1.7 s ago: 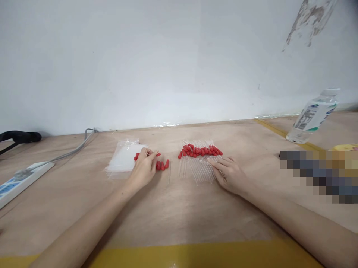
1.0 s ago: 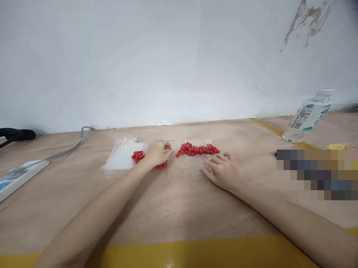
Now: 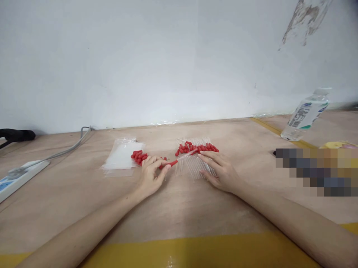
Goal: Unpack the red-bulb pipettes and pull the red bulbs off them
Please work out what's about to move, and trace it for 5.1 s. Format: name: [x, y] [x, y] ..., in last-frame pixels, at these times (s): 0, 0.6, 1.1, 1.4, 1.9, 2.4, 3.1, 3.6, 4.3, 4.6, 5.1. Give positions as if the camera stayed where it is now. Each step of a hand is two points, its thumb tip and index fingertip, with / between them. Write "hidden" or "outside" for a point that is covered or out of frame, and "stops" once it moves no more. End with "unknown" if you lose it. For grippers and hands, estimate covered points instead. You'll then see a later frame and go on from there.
red rubber bulb: [173, 163] [180, 181] [182, 183] [173, 173] [160, 159] hidden hidden hidden hidden hidden hidden
clear glass pipette tube: [186, 156] [194, 181] [190, 183] [190, 185] [209, 156] [210, 160] hidden hidden hidden hidden hidden
red rubber bulb: hidden hidden hidden hidden hidden [189, 143] [189, 143] [189, 141] [177, 176] [179, 181] [183, 183]
clear glass pipette tube: hidden hidden hidden hidden hidden hidden hidden hidden [192, 175] [191, 180] [191, 183]
left hand: [168, 166]/[170, 166] [179, 185]/[182, 172] [186, 187]/[190, 178] [184, 189]/[190, 184] [158, 162]/[161, 160] [157, 153]/[160, 151] [178, 147]/[175, 147] [195, 141]/[190, 143] [174, 179]/[175, 176] [185, 186]/[186, 174] [185, 185]/[188, 183]
right hand: [203, 171]/[199, 157] [197, 184]/[191, 179] [193, 184]/[186, 179] [194, 189]/[189, 186] [215, 160]/[209, 154] [212, 161]/[210, 161] [208, 163]/[209, 163] [209, 161]/[209, 163] [197, 183]/[190, 167] [194, 181]/[187, 177] [193, 185]/[187, 183]

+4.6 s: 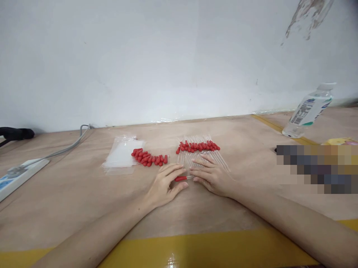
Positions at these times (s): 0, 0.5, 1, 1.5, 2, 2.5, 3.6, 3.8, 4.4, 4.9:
red rubber bulb: [181, 179] [185, 181] [183, 185] [147, 148] hidden hidden hidden hidden hidden hidden
clear glass pipette tube: [192, 177] [192, 180] [193, 185] [206, 154] [205, 160] hidden hidden hidden hidden hidden
red rubber bulb: hidden hidden hidden [181, 144] [181, 144] [181, 144] [182, 176] [182, 176] [185, 179] [183, 182]
clear glass pipette tube: hidden hidden hidden hidden hidden hidden [196, 175] [195, 175] [190, 179] [192, 183]
left hand: [186, 183]/[188, 172] [186, 183]/[190, 180] [185, 188]/[187, 186] [146, 152]/[150, 144] [159, 158]/[155, 158] [172, 152]/[168, 152] [177, 178]/[177, 175] [178, 179]/[178, 176] [186, 183]/[190, 177] [184, 186]/[188, 184]
right hand: [196, 178]/[189, 174] [194, 182]/[189, 180] [200, 187]/[193, 183] [209, 160]/[202, 153] [206, 162]/[204, 162] [201, 169]/[202, 161] [198, 178]/[191, 163] [197, 177]/[191, 170] [193, 181]/[186, 177] [197, 185]/[191, 181]

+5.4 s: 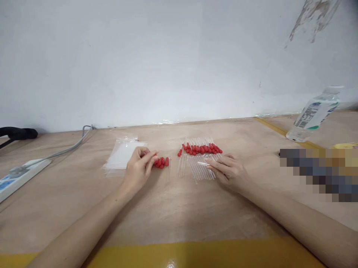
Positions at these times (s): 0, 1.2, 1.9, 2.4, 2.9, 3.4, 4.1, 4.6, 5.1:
red rubber bulb: [183, 146] [183, 146] [182, 144] [179, 180] [182, 183] [185, 186] [183, 190] [144, 149] [138, 156]
clear glass pipette tube: hidden hidden hidden [193, 176] [191, 181] [192, 186] [194, 190] [211, 155] [209, 159]
left hand: [154, 158]/[157, 153] [178, 146]/[173, 148] [183, 141]/[180, 146] [176, 183]/[177, 181] [187, 184]/[190, 180] [186, 188]/[189, 187] [186, 194]/[188, 191] [144, 152]/[147, 146] [149, 155]/[146, 155]
right hand: [212, 168]/[206, 163] [201, 176]/[204, 168] [207, 168]/[206, 164] [199, 183]/[191, 170] [196, 184]/[188, 177] [197, 188]/[191, 186] [203, 191]/[194, 188] [214, 161]/[209, 155] [210, 161]/[206, 160]

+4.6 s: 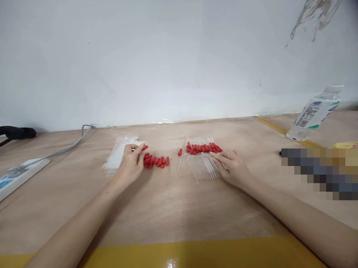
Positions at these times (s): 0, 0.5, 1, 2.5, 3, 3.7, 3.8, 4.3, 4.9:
red rubber bulb: [145, 147] [139, 155] hidden hidden hidden hidden hidden hidden hidden
red rubber bulb: [180, 152] [180, 152] [180, 152] [181, 183] [182, 186] [184, 190] [185, 189] [146, 148] [141, 156]
clear glass pipette tube: [184, 142] [184, 142] [184, 142] [195, 182] [191, 180] [194, 189] [194, 189] [212, 155] [215, 157]
left hand: [144, 151]/[147, 145] [150, 154]/[146, 154] [139, 148]/[137, 150] [183, 185]/[184, 183] [187, 185]/[192, 179] [187, 191]/[189, 189] [188, 193]/[189, 190] [144, 151]/[147, 146] [148, 152]/[148, 151]
right hand: [215, 160]/[210, 154] [211, 160]/[207, 159] [204, 166]/[205, 162] [198, 185]/[191, 172] [195, 187]/[188, 177] [202, 191]/[194, 186] [203, 192]/[194, 187] [219, 161]/[213, 154] [219, 160]/[215, 158]

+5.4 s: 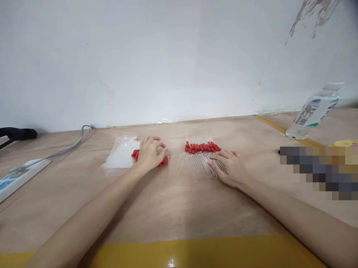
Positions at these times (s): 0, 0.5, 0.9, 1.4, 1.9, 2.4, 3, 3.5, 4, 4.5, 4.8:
red rubber bulb: [187, 144] [186, 143] [179, 157] [182, 176] [186, 181] [184, 187] [166, 159] [148, 149] [139, 152] hidden hidden
clear glass pipette tube: hidden hidden [188, 147] [195, 177] [191, 181] [193, 187] [211, 152] [210, 159] hidden hidden hidden
red rubber bulb: hidden hidden [179, 148] [166, 143] [166, 143] [166, 143] [166, 143] [166, 143] [166, 143] [166, 143] [167, 140]
left hand: [166, 148]/[165, 148] [190, 143]/[185, 147] [177, 160]/[175, 159] [179, 180]/[180, 173] [186, 185]/[189, 181] [184, 190]/[187, 189] [164, 162]/[169, 156] [149, 151]/[146, 150] [141, 150]/[137, 151] [145, 138]/[143, 139] [169, 144]/[164, 142]
right hand: [210, 162]/[210, 160] [217, 155]/[215, 160] [211, 163]/[208, 150] [198, 178]/[191, 174] [194, 184]/[186, 178] [198, 190]/[192, 186] [217, 157]/[212, 151] [212, 161]/[209, 160] [208, 163]/[209, 160] stops

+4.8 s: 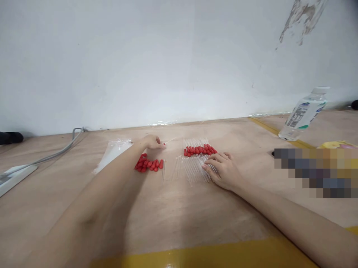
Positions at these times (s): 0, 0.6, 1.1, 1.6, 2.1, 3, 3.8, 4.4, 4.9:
red rubber bulb: [163, 144] [166, 165] [174, 188] [179, 190] [178, 193] [126, 152] hidden hidden hidden
clear glass pipette tube: [172, 139] [181, 159] [187, 186] [186, 189] [188, 192] [202, 163] hidden hidden hidden
left hand: [165, 147]/[160, 145] [167, 166]/[163, 166] [181, 191]/[183, 177] [181, 191]/[185, 187] [180, 195]/[182, 193] [138, 152]/[134, 151] [152, 146]/[146, 151] [193, 153]/[184, 152] [187, 146]/[181, 152]
right hand: [205, 165]/[205, 165] [200, 172]/[197, 153] [191, 187]/[183, 182] [191, 191]/[185, 187] [195, 195]/[188, 191] [204, 165]/[202, 165] [203, 168]/[201, 164] [205, 165]/[202, 164] [204, 165]/[202, 164]

